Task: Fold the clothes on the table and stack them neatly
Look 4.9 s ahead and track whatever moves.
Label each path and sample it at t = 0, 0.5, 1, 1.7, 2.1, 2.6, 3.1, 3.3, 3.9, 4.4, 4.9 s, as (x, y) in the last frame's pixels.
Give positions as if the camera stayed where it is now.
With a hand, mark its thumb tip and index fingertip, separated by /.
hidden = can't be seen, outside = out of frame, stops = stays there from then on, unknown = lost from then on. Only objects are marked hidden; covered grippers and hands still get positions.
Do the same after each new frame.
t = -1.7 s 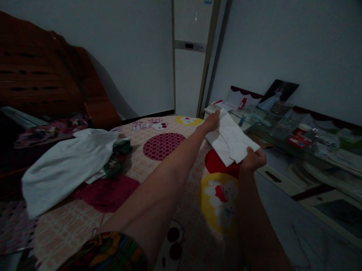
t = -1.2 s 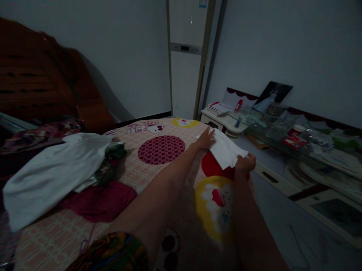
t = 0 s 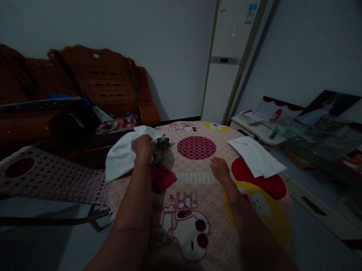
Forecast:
white T-shirt: (124, 154) (125, 154) (166, 162) (202, 160) (202, 161) (201, 161) (193, 160) (191, 162) (195, 164) (189, 167) (188, 176)
left hand: (151, 144)/(151, 141) (152, 133)/(152, 133) (210, 153)/(211, 155) (181, 143)/(182, 144) (183, 159)/(182, 155) (183, 147)/(185, 143) (170, 135)/(172, 132) (177, 140)/(177, 138) (181, 156)/(186, 141) (171, 143)/(172, 135) (169, 143)/(172, 138)
right hand: (212, 164)/(209, 161) (213, 164)/(210, 161) (215, 157)/(210, 163) (241, 153)/(240, 154) (241, 155)/(240, 156) (235, 156)/(236, 155) (217, 177)/(216, 177) (221, 156)/(219, 161) (211, 166)/(210, 168) (205, 170)/(198, 161) (205, 178)/(202, 179)

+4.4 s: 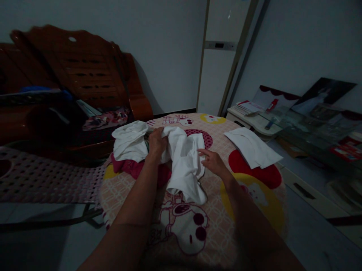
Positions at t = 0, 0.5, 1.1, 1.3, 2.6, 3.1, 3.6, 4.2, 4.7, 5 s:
white T-shirt: (184, 162) (184, 171) (190, 175) (203, 163) (207, 159) (198, 140) (198, 145) (198, 144) (196, 145) (192, 150)
left hand: (164, 138)/(165, 129) (162, 138)/(165, 132) (196, 146)/(201, 141) (184, 154)/(189, 143) (173, 144)/(172, 141) (147, 93)/(145, 96) (176, 138)/(178, 138) (178, 157)/(176, 159) (159, 140)/(158, 138) (156, 147)/(160, 144)
right hand: (201, 164)/(194, 155) (201, 172)/(198, 173) (206, 151)/(207, 149) (238, 141)/(240, 146) (244, 142)/(249, 148) (241, 117)/(245, 117) (227, 141)/(227, 142) (220, 157)/(222, 158) (239, 143)/(238, 142) (247, 150)/(244, 148)

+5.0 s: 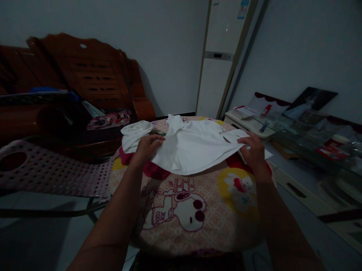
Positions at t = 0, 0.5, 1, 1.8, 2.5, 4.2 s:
white T-shirt: (192, 146) (189, 154) (192, 159) (193, 159) (201, 154) (225, 150)
left hand: (161, 143)/(164, 141) (153, 157)/(154, 159) (155, 167)/(158, 164) (161, 168)/(164, 169) (172, 148)/(172, 148) (192, 158)/(192, 154)
right hand: (240, 146)/(238, 145) (232, 168)/(237, 172) (217, 163)/(221, 167) (200, 160)/(199, 163) (197, 156)/(195, 161) (245, 141)/(248, 139)

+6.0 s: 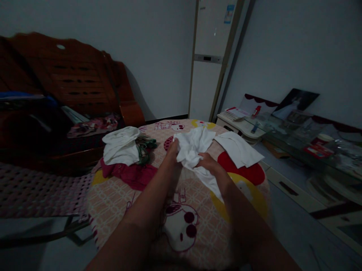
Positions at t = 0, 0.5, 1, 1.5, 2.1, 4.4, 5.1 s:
white T-shirt: (196, 151) (186, 164) (223, 161) (220, 163) (217, 161) (201, 158) (203, 161)
right hand: (192, 164)/(192, 160) (194, 155)/(194, 151) (238, 155)/(246, 148) (231, 149)/(229, 147) (217, 140)/(217, 142) (249, 162)/(247, 164) (174, 179)/(171, 180)

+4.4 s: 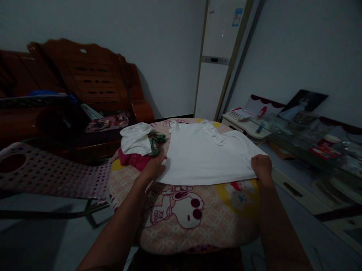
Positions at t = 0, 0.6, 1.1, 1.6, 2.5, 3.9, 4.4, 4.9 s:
white T-shirt: (206, 153) (208, 157) (208, 157) (209, 154) (218, 155) (217, 155) (205, 156) (193, 158)
left hand: (162, 167)/(167, 159) (172, 145)/(172, 142) (171, 135)/(171, 130) unknown
right hand: (252, 159)/(250, 161) (182, 170)/(179, 171) (162, 183)/(160, 182) (175, 179)/(174, 177) (210, 179)/(203, 168) (198, 185)/(187, 178) (185, 187)/(174, 185) (182, 184)/(176, 182)

